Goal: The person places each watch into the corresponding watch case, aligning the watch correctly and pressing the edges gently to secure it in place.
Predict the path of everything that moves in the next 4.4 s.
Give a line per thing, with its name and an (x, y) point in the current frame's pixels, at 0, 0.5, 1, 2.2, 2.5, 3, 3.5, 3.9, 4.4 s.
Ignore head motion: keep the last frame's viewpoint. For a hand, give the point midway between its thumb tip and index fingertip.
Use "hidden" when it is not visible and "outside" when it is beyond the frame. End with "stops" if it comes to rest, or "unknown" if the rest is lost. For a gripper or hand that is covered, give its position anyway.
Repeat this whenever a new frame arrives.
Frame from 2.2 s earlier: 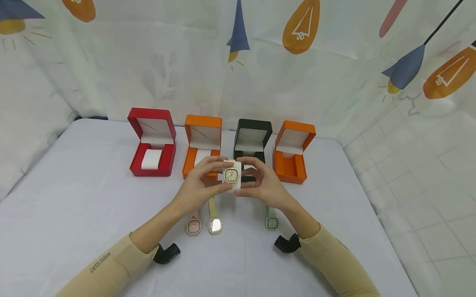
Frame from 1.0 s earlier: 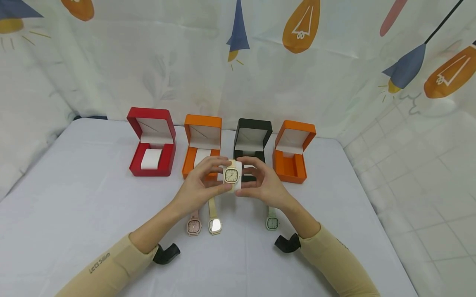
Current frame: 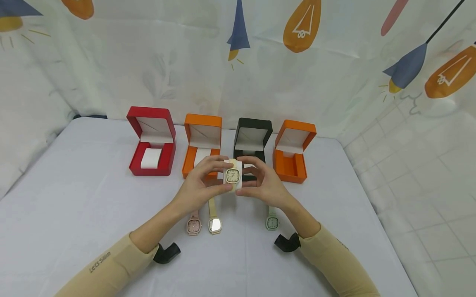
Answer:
cream square-faced watch: (233, 176) (236, 176) (256, 164) (278, 160) (277, 161) (277, 162) (277, 162) (277, 162) (273, 164)
white watch cushion: (234, 176) (236, 176) (255, 164) (279, 161) (278, 161) (276, 163) stops
left hand: (224, 179) (223, 177) (222, 179) (227, 189) (227, 189) (226, 191) (227, 196) stops
right hand: (229, 177) (231, 178) (251, 166) (274, 161) (274, 161) (273, 163) (272, 163) stops

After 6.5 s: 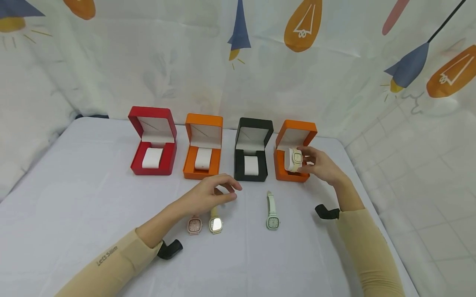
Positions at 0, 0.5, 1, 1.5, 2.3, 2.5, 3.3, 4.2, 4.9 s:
right hand: (292, 160) (294, 160) (288, 157) (289, 156) (286, 158) (283, 158) (283, 161) (275, 173) (265, 182)

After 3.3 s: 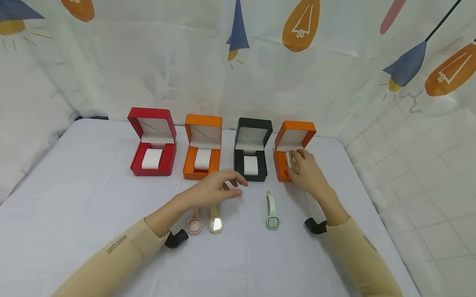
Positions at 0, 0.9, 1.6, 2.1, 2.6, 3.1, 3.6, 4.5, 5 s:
left hand: (237, 192) (218, 177) (212, 174) (210, 172) (208, 171) (208, 170) (212, 169) (226, 172) (227, 174)
right hand: (283, 161) (274, 173) (264, 182) (261, 185) (259, 188) (257, 192) (257, 194) (257, 194) (256, 186)

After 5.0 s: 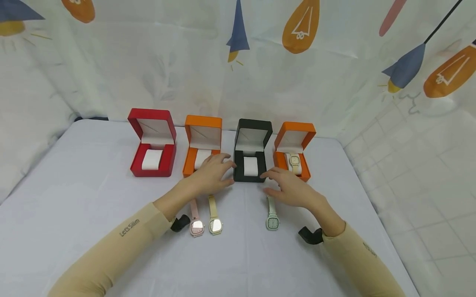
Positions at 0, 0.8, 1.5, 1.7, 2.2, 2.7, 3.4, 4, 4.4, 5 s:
mint green watch: (272, 217) (272, 217) (272, 217) (272, 217) (272, 217) (272, 217) (272, 217) (274, 218) (271, 222) (255, 194)
white watch cushion: (251, 167) (251, 167) (251, 167) (251, 167) (251, 167) (251, 166) (251, 165) (252, 163) (252, 165) (259, 158)
left hand: (227, 175) (232, 176) (233, 176) (232, 179) (243, 211) (256, 232) (260, 229) (261, 227) (258, 228) (243, 202)
right hand: (256, 187) (256, 187) (252, 172) (250, 168) (244, 167) (244, 166) (242, 164) (242, 164) (243, 164) (252, 156)

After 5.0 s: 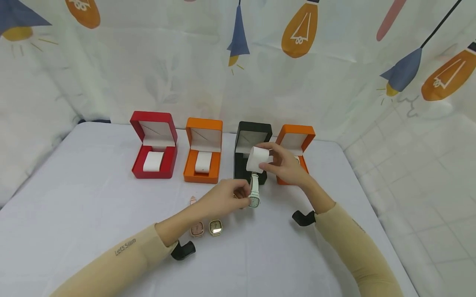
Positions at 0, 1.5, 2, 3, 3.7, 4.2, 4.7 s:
mint green watch: (254, 196) (243, 171) (242, 170) (235, 168) stops
white watch cushion: (258, 160) (253, 168) (251, 168) (247, 168) stops
left hand: (243, 203) (232, 176) stops
right hand: (252, 157) (247, 163) (246, 161) (241, 168) stops

